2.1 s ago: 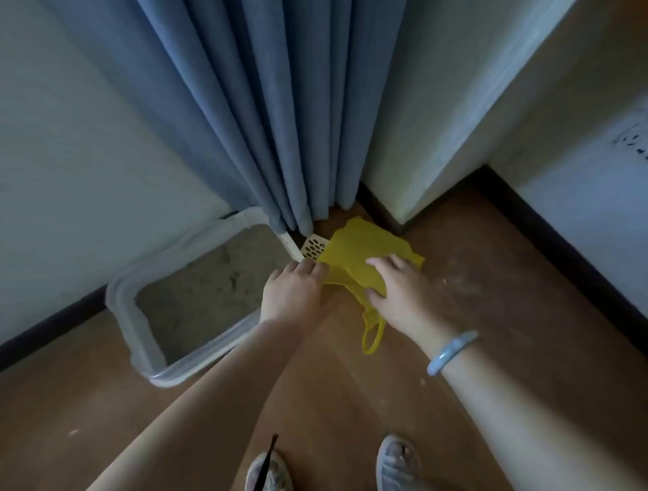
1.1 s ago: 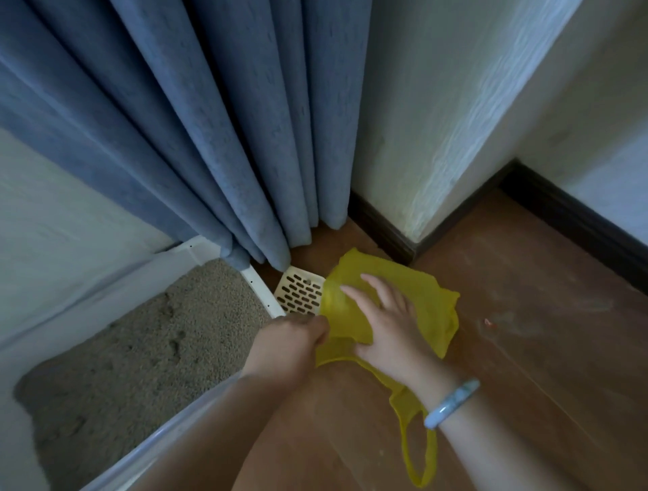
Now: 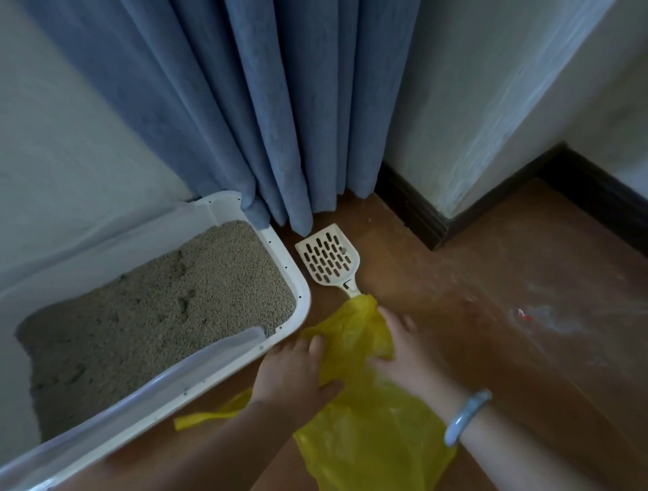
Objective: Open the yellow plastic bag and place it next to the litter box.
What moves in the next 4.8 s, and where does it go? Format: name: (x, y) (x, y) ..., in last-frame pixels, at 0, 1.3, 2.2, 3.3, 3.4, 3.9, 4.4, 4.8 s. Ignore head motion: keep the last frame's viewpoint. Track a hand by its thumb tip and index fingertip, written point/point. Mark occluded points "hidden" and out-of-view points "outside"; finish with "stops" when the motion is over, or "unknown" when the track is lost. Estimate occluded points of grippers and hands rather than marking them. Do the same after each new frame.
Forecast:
yellow plastic bag: (370, 410) (296, 468) (293, 478) (341, 486) (340, 479) (341, 461) (326, 470) (331, 451)
left hand: (345, 372)/(325, 329) (327, 414)/(340, 372) (227, 469)/(226, 388) (315, 392)/(321, 358) (307, 384)/(310, 364) (293, 365)/(294, 364) (313, 388)/(301, 396) (300, 417)/(287, 363)
right hand: (367, 354)/(377, 303) (370, 330)/(368, 308) (305, 388)/(305, 387) (327, 386)/(339, 387) (336, 384)/(350, 386) (350, 374)/(347, 382) (340, 397)/(340, 373) (353, 376)/(318, 356)

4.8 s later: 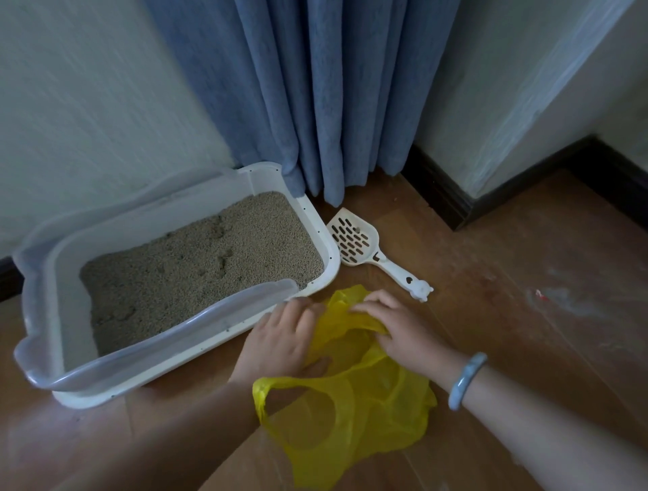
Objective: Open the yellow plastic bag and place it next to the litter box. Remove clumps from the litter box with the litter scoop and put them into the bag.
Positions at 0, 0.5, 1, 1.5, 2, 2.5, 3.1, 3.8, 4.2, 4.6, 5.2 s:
yellow plastic bag: (354, 390) (344, 396) (337, 347) (342, 350) (346, 360) (341, 354) (344, 383) (336, 379) (336, 363) (342, 376) (341, 359)
left hand: (329, 356)/(319, 311) (306, 346)/(327, 319) (320, 351)/(306, 309) (311, 357)/(328, 334) (313, 373)/(323, 365) (316, 333)/(331, 306) (318, 350)/(329, 326) (300, 383)/(310, 345) (308, 393)/(312, 332) (344, 327)/(345, 303) (302, 264)/(292, 257)
right hand: (375, 332)/(345, 311) (360, 346)/(335, 347) (359, 370)/(356, 296) (389, 334)/(355, 292) (374, 339)/(361, 331) (388, 339)/(357, 307) (398, 337)/(371, 324) (370, 361)/(351, 309) (371, 369)/(354, 310) (348, 327)/(340, 295) (374, 269)/(384, 245)

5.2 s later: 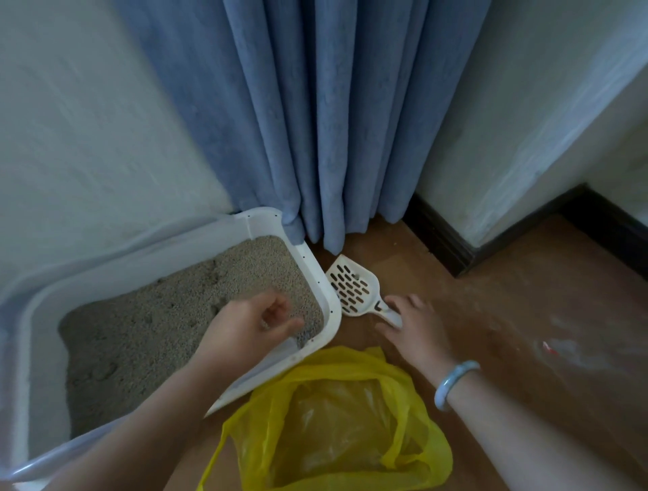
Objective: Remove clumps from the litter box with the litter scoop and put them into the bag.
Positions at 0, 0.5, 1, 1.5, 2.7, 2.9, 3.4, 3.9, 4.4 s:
white slotted litter scoop: (371, 300) (372, 299) (387, 285) (243, 305) (167, 309) (153, 327) (129, 350) (142, 325) (175, 314)
left hand: (303, 323)/(292, 313) (304, 324)/(293, 314) (267, 333)/(263, 326) (168, 331)/(165, 327) (59, 338)/(19, 300) (65, 337)/(18, 295) (62, 335)/(19, 296) (56, 332)/(8, 293) (63, 336)/(5, 294)
right hand: (377, 320)/(385, 295) (391, 320)/(391, 307) (410, 318)/(414, 298) (258, 333)/(269, 322) (187, 308)/(189, 297) (174, 317)/(173, 312) (151, 341)/(149, 333) (171, 329)/(165, 317) (205, 320)/(200, 309)

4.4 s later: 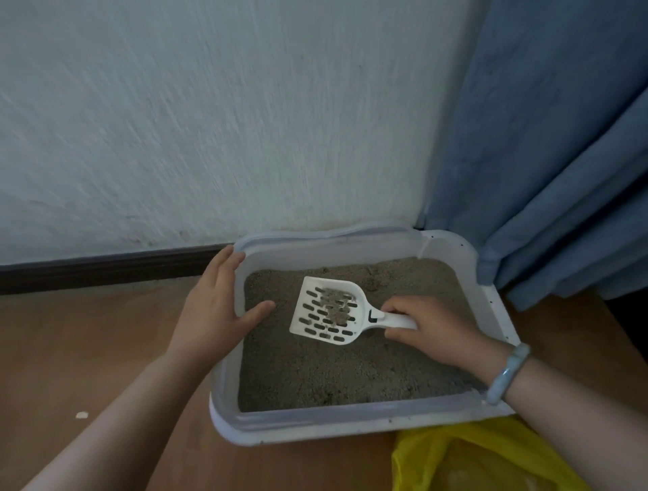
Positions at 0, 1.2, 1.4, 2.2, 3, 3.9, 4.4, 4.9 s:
white slotted litter scoop: (354, 314) (461, 369) (499, 402) outside (546, 408) (447, 325) (366, 319) (308, 311)
left hand: (272, 302)/(241, 249) (359, 383)/(347, 381) (377, 386)/(366, 386) (386, 392)/(403, 381) (386, 388)/(379, 386) (369, 345)/(352, 339) (283, 303)/(259, 272) (275, 307)/(259, 269)
right hand: (383, 332)/(378, 318) (496, 414)/(484, 388) (540, 458)/(527, 424) outside (597, 459)/(595, 439) (464, 338)/(466, 331) (381, 324)/(379, 325) (318, 322)/(315, 322)

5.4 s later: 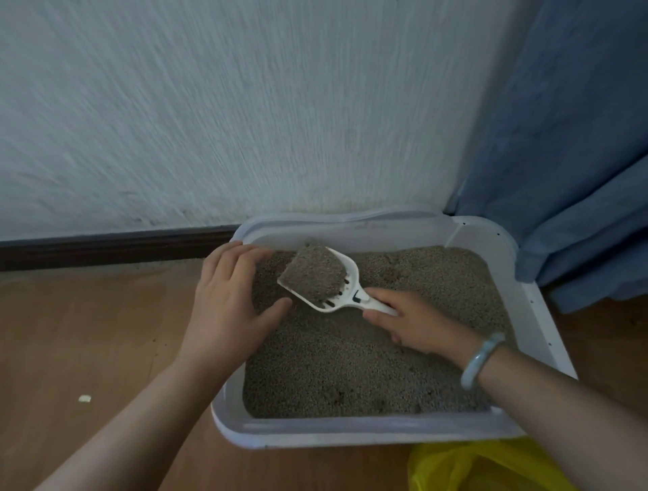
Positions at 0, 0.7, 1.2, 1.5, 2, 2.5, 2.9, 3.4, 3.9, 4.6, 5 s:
white slotted litter scoop: (342, 289) (365, 304) (389, 301) (411, 317) (480, 365) (597, 450) outside outside outside (545, 344) (466, 312)
left hand: (289, 298)/(270, 255) (295, 301)/(271, 253) (296, 306)/(271, 255) (320, 338)/(299, 290) (381, 412)/(354, 373) (394, 423)/(365, 375) (386, 416)/(366, 386) (388, 396)/(378, 381) (401, 399)/(388, 381) (402, 410)/(376, 366) (327, 341)/(318, 306)
right hand: (363, 311)/(350, 293) (389, 329)/(373, 311) (413, 325)/(401, 309) (437, 350)/(429, 334) (518, 410)/(504, 387) outside/(639, 488) outside outside outside (566, 395)/(555, 358) (483, 340)/(482, 325)

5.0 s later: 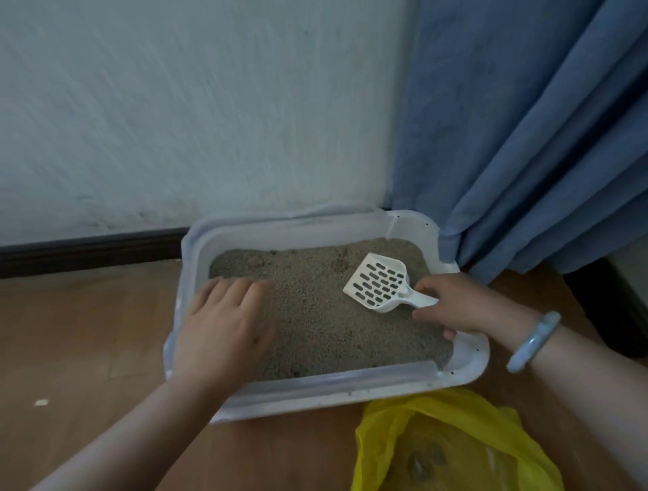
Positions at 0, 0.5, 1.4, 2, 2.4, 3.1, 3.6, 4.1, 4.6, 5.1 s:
white slotted litter scoop: (398, 290) (366, 274) (282, 271) (268, 280) (277, 293) (309, 307) (359, 317) (413, 322) (353, 343) (284, 355)
left hand: (273, 318)/(266, 290) (230, 315)/(219, 283) (229, 316)/(207, 269) (231, 310)/(206, 265) (232, 307)/(203, 264) (231, 303)/(203, 263) stops
right hand: (411, 312)/(412, 300) (379, 292)/(380, 287) (297, 279)/(296, 272) (288, 296)/(289, 283) (302, 316)/(301, 301) (336, 325)/(333, 305) (388, 325)/(381, 308) (443, 321)/(434, 310) (378, 347)/(372, 329) (310, 360)/(305, 340)

